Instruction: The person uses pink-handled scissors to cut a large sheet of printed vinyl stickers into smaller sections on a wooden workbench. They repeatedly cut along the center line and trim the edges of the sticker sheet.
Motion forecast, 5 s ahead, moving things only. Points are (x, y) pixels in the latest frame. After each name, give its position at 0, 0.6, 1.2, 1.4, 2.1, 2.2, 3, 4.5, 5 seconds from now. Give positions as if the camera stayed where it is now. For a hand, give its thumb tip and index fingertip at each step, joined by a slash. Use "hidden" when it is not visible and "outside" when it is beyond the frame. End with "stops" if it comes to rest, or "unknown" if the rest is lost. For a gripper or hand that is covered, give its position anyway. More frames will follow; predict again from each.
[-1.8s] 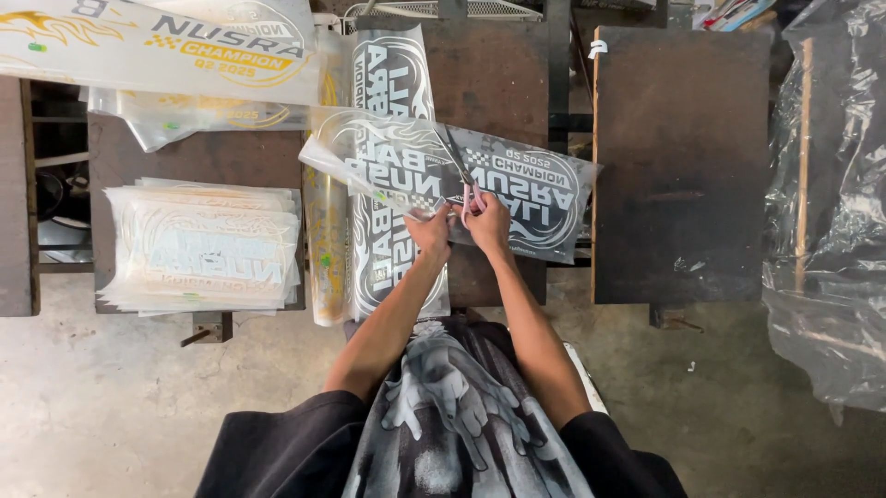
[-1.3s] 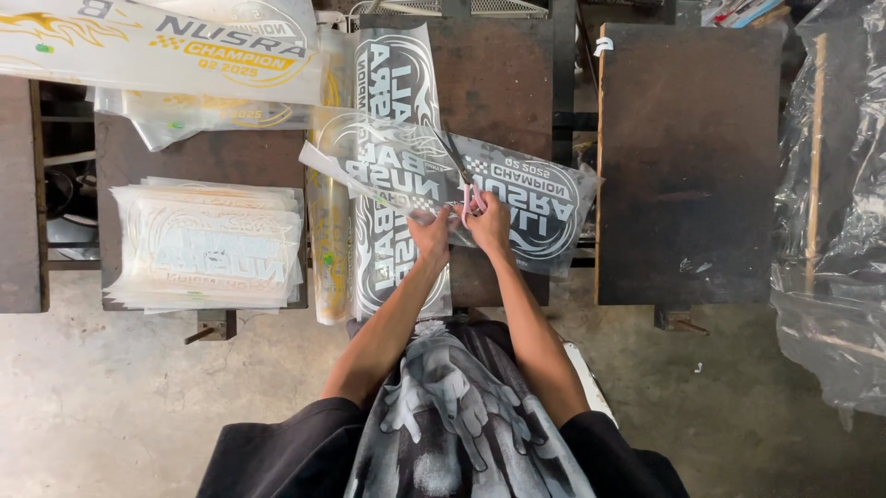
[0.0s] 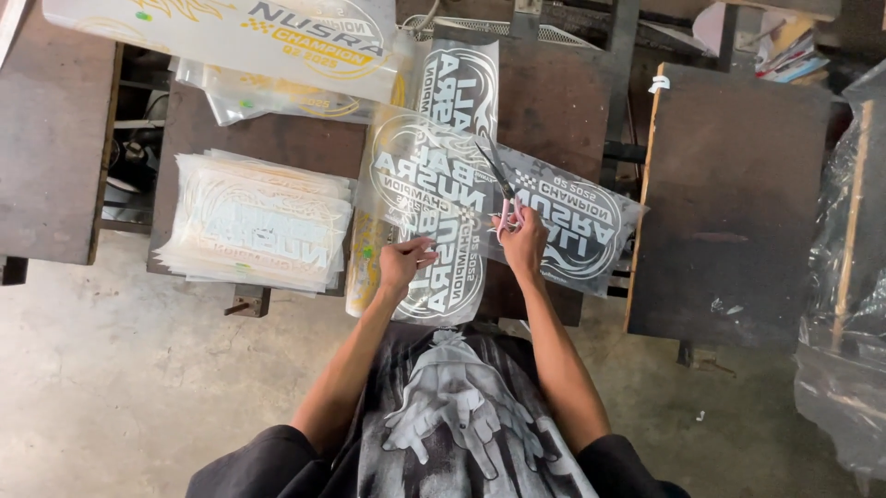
pink-handled scissors: (507, 194) (460, 209) (373, 136) (387, 131) (498, 238) (510, 241) (550, 234) (506, 266) (504, 287)
clear Bali Nusra sticker piece: (429, 173) (420, 169) (420, 169) (420, 169) (428, 173) (424, 176) (437, 196) (440, 188) (440, 188)
clear Bali Nusra sticker piece: (570, 221) (554, 213) (554, 213) (554, 213) (564, 222) (565, 225) (578, 216) stops
left hand: (425, 246)/(428, 240) (319, 84)/(320, 76) (314, 50)/(298, 68) (341, 125)/(334, 126) (398, 204)/(390, 213) (402, 210)/(392, 217) (419, 234)/(404, 226) (488, 291)/(493, 267) (484, 264)/(486, 273)
right hand: (493, 219)/(512, 221) (449, 236)/(468, 233) (363, 166)/(381, 172) (371, 162)/(389, 168) (487, 268)/(509, 261) (502, 266)/(521, 261) (543, 263)/(553, 260) (484, 285)/(495, 279) (503, 319)/(510, 309)

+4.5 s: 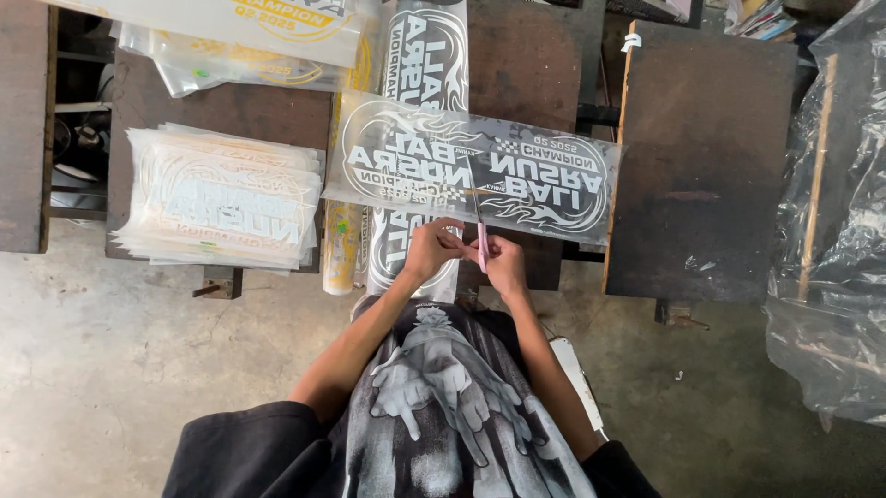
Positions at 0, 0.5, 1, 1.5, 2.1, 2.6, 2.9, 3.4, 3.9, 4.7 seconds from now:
pink-handled scissors: (480, 231) (479, 252) (509, 256) (499, 280) (487, 268) (485, 265) (484, 264) (486, 254) (486, 249) (479, 251)
clear Bali Nusra sticker piece: (410, 155) (410, 155) (410, 155) (411, 156) (414, 166) (417, 167) (417, 168) (415, 172) (412, 177) (410, 186)
left hand: (463, 257)/(467, 232) (458, 230)/(461, 239) (473, 239)/(469, 243) (467, 211)/(465, 218) (475, 221)/(473, 227) (476, 222)/(473, 228) (474, 224)/(472, 229) (475, 228)/(473, 232) (477, 232)/(472, 236) (485, 233)/(475, 240)
right hand: (459, 251)/(469, 245) (479, 285)/(486, 274) (502, 289)/(514, 285) (492, 280)/(490, 314) (475, 266)/(478, 295) (470, 268)/(478, 295) (467, 270)/(478, 296) (470, 256)/(479, 285) (470, 247)/(481, 278) (465, 254)/(470, 272)

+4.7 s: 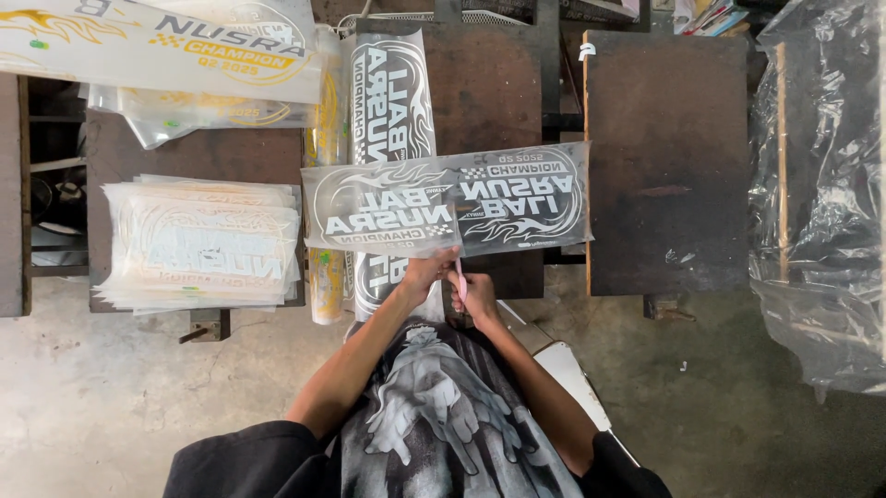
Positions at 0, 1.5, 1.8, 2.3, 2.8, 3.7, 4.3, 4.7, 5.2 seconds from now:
pink-handled scissors: (458, 267) (464, 255) (465, 252) (476, 234) (483, 229) (480, 231) (476, 225) (474, 216) (473, 209)
left hand: (462, 249)/(454, 257) (437, 246)/(436, 259) (435, 244)/(436, 257) (434, 245)/(435, 238) (432, 241)/(437, 234) (437, 235)/(437, 227) (438, 229)/(434, 219) (439, 230)/(432, 220) (436, 229)/(426, 219)
right hand: (445, 272)/(452, 289) (447, 249)/(455, 267) (452, 249)/(458, 266) (464, 242)/(477, 256) (469, 241)/(485, 253) (465, 238)/(479, 254) (462, 229)/(475, 247) (459, 220)/(471, 240) (462, 205)/(469, 237)

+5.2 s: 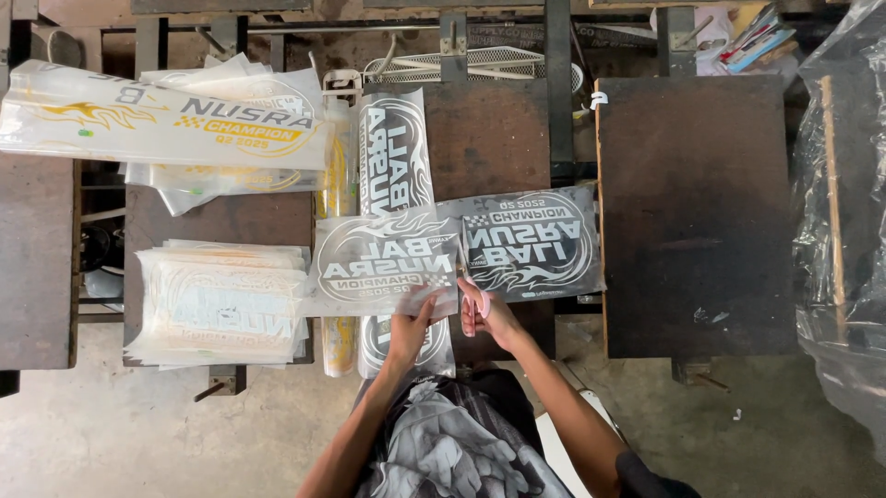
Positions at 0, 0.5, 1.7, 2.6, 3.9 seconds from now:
pink-handled scissors: (469, 282) (471, 278) (463, 260) (462, 262) (593, 233)
clear Bali Nusra sticker piece: (383, 266) (388, 269) (381, 270) (381, 285) (529, 252)
left hand: (433, 299)/(426, 287) (432, 302)/(425, 290) (430, 304)/(420, 290) (433, 311)/(423, 303) (486, 302)/(463, 298)
right hand: (456, 280)/(465, 311) (456, 274)/(467, 302) (444, 269)/(462, 291) (442, 278)/(459, 296) (587, 259)/(593, 251)

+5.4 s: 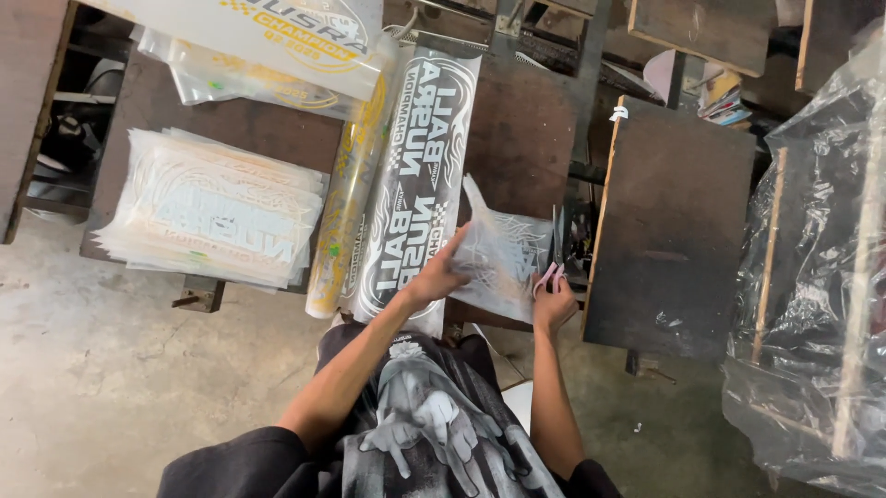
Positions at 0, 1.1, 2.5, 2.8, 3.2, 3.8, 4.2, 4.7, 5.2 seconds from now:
pink-handled scissors: (556, 260) (285, 209) (517, 223) (583, 244) (582, 257) (582, 251) (542, 309) (465, 372) (466, 384)
clear Bali Nusra sticker piece: (501, 256) (227, 208) (221, 215) stops
clear Bali Nusra sticker piece: (507, 263) (236, 210) hidden hidden hidden hidden hidden hidden hidden
large rolled sheet of printed stickers: (415, 187) (415, 187) (433, 191) (459, 199) (463, 202) (469, 190) (471, 186) (467, 207) (471, 207)
left hand: (480, 293)/(479, 227) (125, 215)/(114, 192) (397, 254)/(393, 222) (399, 232)/(392, 203) (421, 244)/(418, 205) (427, 232)/(428, 194) (443, 291)/(454, 264) (428, 330)/(443, 308) (438, 324)/(444, 320)
right hand: (534, 275)/(548, 279) (277, 235)/(291, 229) (490, 238)/(500, 237) (550, 255)/(562, 255) (550, 266)/(562, 269) (555, 260)/(567, 266) (512, 313)/(534, 320) (463, 373)/(457, 405) (467, 382)/(457, 414)

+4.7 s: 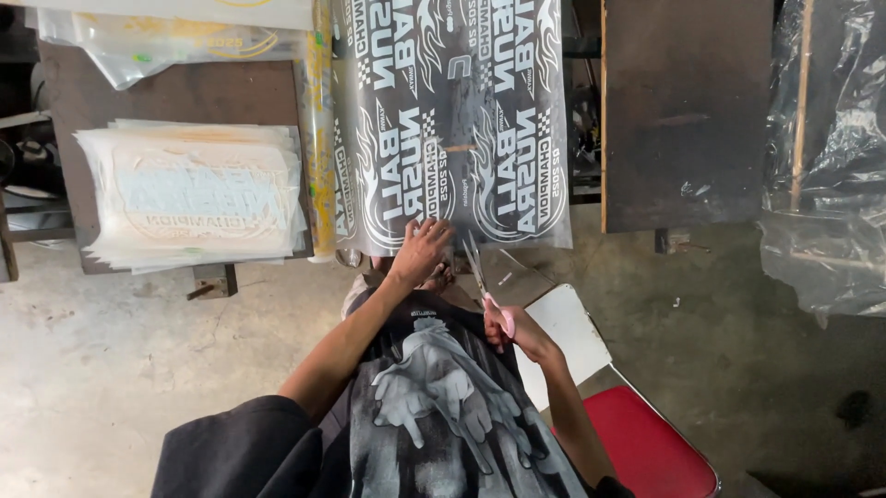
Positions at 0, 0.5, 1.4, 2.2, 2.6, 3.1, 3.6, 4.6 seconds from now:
pink-handled scissors: (486, 295) (489, 306) (477, 291) stops
left hand: (440, 262)/(450, 236) (449, 254)/(454, 248) (453, 243)/(439, 255) (458, 238)/(438, 247) (451, 237)/(451, 242) (454, 246)/(456, 255) (455, 246)/(453, 254) (449, 249)/(448, 255)
right hand: (483, 296)/(485, 328) (489, 304)/(487, 336) (458, 291)/(467, 314) (453, 292)/(466, 314) (456, 290)/(467, 311) (456, 282)/(469, 306) (463, 276)/(470, 304) (464, 278)/(465, 307)

